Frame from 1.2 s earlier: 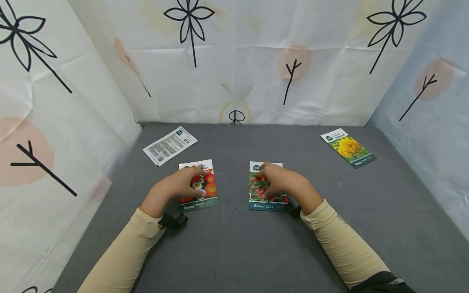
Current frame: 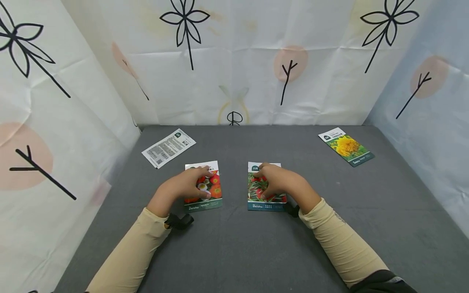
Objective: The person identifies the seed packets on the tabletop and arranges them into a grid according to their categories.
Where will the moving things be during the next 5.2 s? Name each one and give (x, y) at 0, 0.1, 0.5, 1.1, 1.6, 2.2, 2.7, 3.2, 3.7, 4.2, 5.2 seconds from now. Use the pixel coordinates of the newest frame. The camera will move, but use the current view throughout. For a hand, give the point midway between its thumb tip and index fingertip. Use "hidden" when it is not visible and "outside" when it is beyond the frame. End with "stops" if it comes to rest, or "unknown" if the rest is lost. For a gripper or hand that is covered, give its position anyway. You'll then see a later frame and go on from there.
seed packet with round red-orange flowers: (203, 186) (204, 185) (208, 185) (212, 185) (218, 185) (222, 185) (225, 185) (228, 186) stops
left hand: (210, 187) (211, 187) (215, 187) (220, 187) (225, 188) (230, 188) unknown

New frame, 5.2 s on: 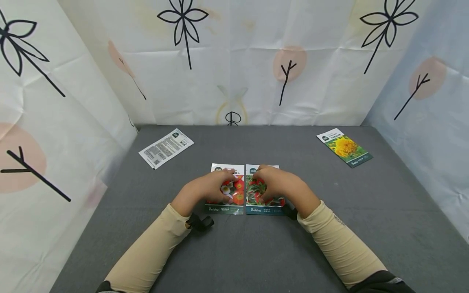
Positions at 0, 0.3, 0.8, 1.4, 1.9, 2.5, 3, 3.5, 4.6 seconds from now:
right hand: (254, 192) (255, 195) (257, 196) (265, 169) (286, 151) (320, 140) (334, 142) (337, 140) (345, 148)

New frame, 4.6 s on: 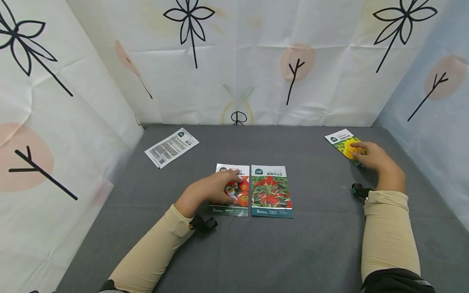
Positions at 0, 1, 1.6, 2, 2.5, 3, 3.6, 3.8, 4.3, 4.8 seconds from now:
yellow marigold seed packet: (353, 148) (352, 149) (352, 149) (350, 150) (350, 150) (350, 150) (348, 150) (346, 150) (343, 150) (341, 150)
right hand: (355, 150) (353, 156) (351, 157) (351, 158) (350, 159) (350, 159) (349, 157) (347, 157) (343, 157) (342, 157)

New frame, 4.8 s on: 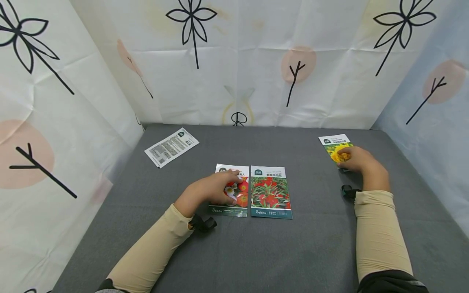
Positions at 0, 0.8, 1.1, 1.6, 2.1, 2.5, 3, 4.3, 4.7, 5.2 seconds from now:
yellow marigold seed packet: (341, 152) (338, 152) (337, 152) (336, 153) (334, 153) (334, 153) stops
right hand: (341, 159) (338, 158) (337, 158) (335, 158) (333, 158) (332, 158) (332, 158) (330, 158) stops

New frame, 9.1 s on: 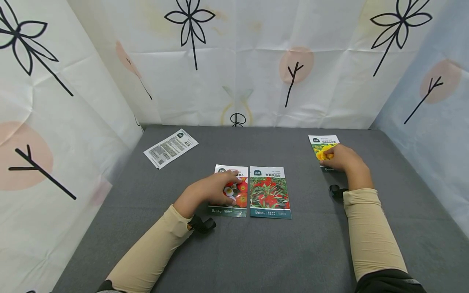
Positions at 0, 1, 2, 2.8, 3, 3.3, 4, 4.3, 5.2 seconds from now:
yellow marigold seed packet: (328, 152) (326, 153) (324, 153) (318, 153) (316, 153) (314, 153) (310, 153) (308, 153) (302, 152)
right hand: (325, 158) (323, 158) (321, 158) (315, 160) (313, 159) (311, 159) (306, 159) (304, 158) (298, 157)

